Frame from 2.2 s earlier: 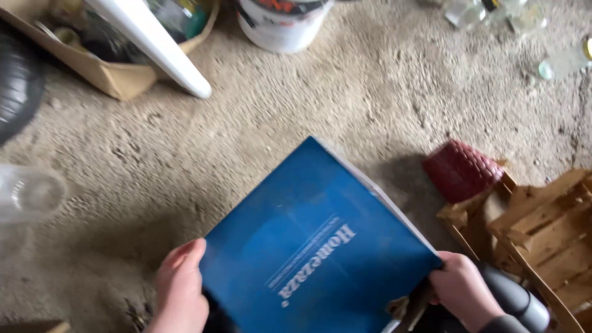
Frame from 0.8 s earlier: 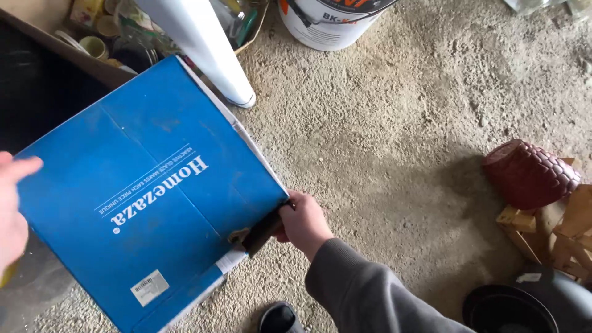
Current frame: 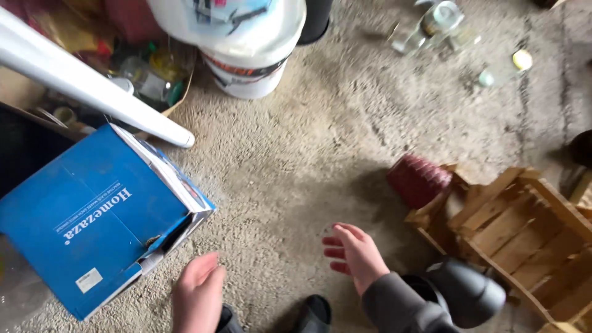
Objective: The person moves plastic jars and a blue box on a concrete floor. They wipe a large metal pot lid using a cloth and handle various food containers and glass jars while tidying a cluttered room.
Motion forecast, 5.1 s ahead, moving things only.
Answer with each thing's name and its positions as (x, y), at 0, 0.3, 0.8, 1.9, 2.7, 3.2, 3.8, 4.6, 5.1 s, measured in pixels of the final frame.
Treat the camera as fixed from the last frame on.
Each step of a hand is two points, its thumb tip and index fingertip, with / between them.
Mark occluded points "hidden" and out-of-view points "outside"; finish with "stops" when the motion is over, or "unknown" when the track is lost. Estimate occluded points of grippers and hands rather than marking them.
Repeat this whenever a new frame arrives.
left hand: (219, 272)/(218, 254) (333, 273)/(328, 251) unknown
right hand: (337, 228)/(329, 227) (456, 221)/(440, 217) outside outside unknown

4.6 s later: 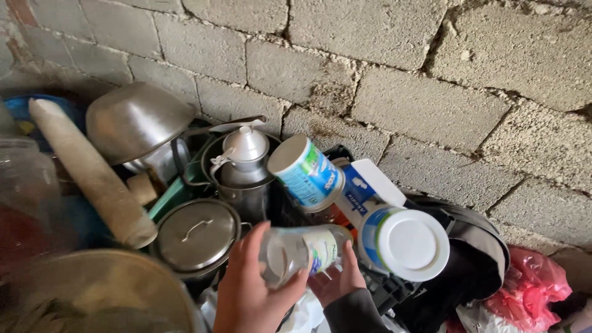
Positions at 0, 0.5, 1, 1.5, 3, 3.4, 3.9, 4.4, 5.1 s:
clear glass bottle with label: (303, 253) (332, 220) (333, 214) (317, 214) (320, 209) stops
dark-rimmed metal jar lid: (271, 317) (271, 317) (271, 317) (271, 317) (271, 317) (264, 306) outside outside outside
small gold jar lid: (247, 277) (247, 277) (247, 277) (247, 277) (247, 277) (247, 277) (255, 283) (168, 306) outside
left hand: (304, 275)/(266, 223) (340, 226)/(311, 191) (344, 206)/(306, 174) (323, 210)/(278, 191) (282, 324)/(271, 296) (262, 301)/(259, 304) outside outside outside
right hand: (346, 240)/(326, 248) (401, 243)/(414, 218) (406, 243)/(421, 214) (418, 240)/(434, 213) (312, 326)/(301, 314) (297, 297)/(295, 281) (257, 279)/(268, 264) (208, 283)/(200, 273) outside

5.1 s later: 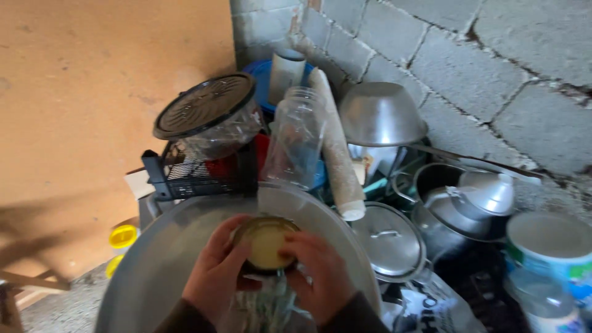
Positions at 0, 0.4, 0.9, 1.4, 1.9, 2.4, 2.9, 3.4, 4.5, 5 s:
dark-rimmed metal jar lid: (266, 250) (201, 189) hidden hidden hidden hidden hidden hidden hidden hidden
small gold jar lid: (267, 244) (202, 186) (200, 178) (198, 172) stops
grey-green cloth: (268, 305) (268, 305) (268, 305) (269, 277) outside outside outside outside (291, 238) (317, 275)
left hand: (248, 244)/(250, 220) (195, 200)/(198, 203) (212, 160)/(212, 167) (233, 251)/(242, 231) (262, 324)/(286, 288) outside/(254, 320) outside/(289, 321) outside (297, 249)/(296, 235) (315, 298)/(323, 276)
right hand: (289, 271)/(282, 252) (240, 217)/(241, 184) (266, 253)/(268, 229) (289, 301)/(289, 260) (343, 319)/(327, 281) outside/(259, 311) outside outside/(243, 330) (316, 246)/(298, 222) (342, 301)/(327, 265)

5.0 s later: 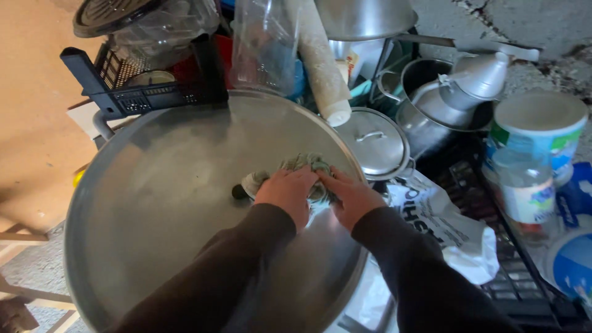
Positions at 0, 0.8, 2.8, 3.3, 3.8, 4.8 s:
grey-green cloth: (305, 180) (342, 292) (285, 332) outside outside outside
white plastic bag with black lettering: (435, 231) (435, 231) (403, 257) (405, 270) (394, 263) (408, 266)
left hand: (306, 200)/(312, 179) outside/(346, 292) outside/(339, 327) outside (344, 308)/(340, 307) (400, 332)/(401, 329)
right hand: (333, 201)/(315, 169) outside/(388, 297) (426, 305)/(429, 304) (443, 317)/(444, 317) outside outside/(422, 320)

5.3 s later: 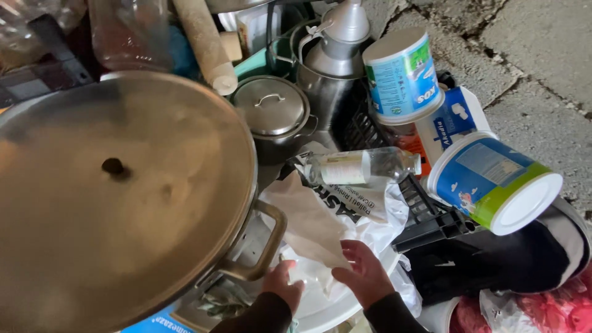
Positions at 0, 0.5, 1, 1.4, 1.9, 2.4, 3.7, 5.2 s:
clear glass bottle with label: (361, 167) (361, 167) (361, 167) (375, 170) (451, 97) (460, 101) (466, 137) (464, 186)
blue and green plastic tub with white base: (495, 183) (495, 183) (495, 183) (494, 182) (498, 177) (498, 171) (531, 184) (538, 176)
white plastic bag with black lettering: (333, 222) (333, 212) (384, 163) stops
left hand: (298, 284)/(294, 264) (320, 282)/(319, 275) (365, 206)/(365, 163) (373, 184)/(374, 148) (470, 123)/(437, 74) (477, 123)/(449, 85) (462, 158)/(429, 116) (525, 226)/(525, 184)
right hand: (334, 272)/(336, 248) (361, 246)/(363, 226) (484, 206)/(551, 188) (470, 211)/(549, 197) (469, 205)/(545, 194) (472, 199)/(548, 190) (534, 203)/(574, 201) outside/(582, 206)

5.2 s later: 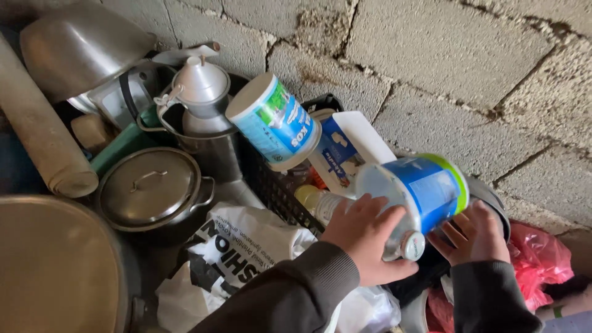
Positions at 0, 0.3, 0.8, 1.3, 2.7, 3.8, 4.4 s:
clear glass bottle with label: (356, 222) (386, 233) (362, 226) stops
white plastic bag with black lettering: (240, 259) (240, 259) (252, 284) (238, 304) (249, 306) (264, 271) (252, 282)
gold metal jar lid: hidden hidden hidden hidden outside outside (259, 308)
left hand: (407, 266)/(398, 215) (394, 204)/(372, 197) (296, 247)/(295, 240) outside outside outside outside
right hand: (474, 205)/(464, 207) (476, 198)/(462, 195) (470, 281)/(487, 263) outside outside outside outside/(258, 311)

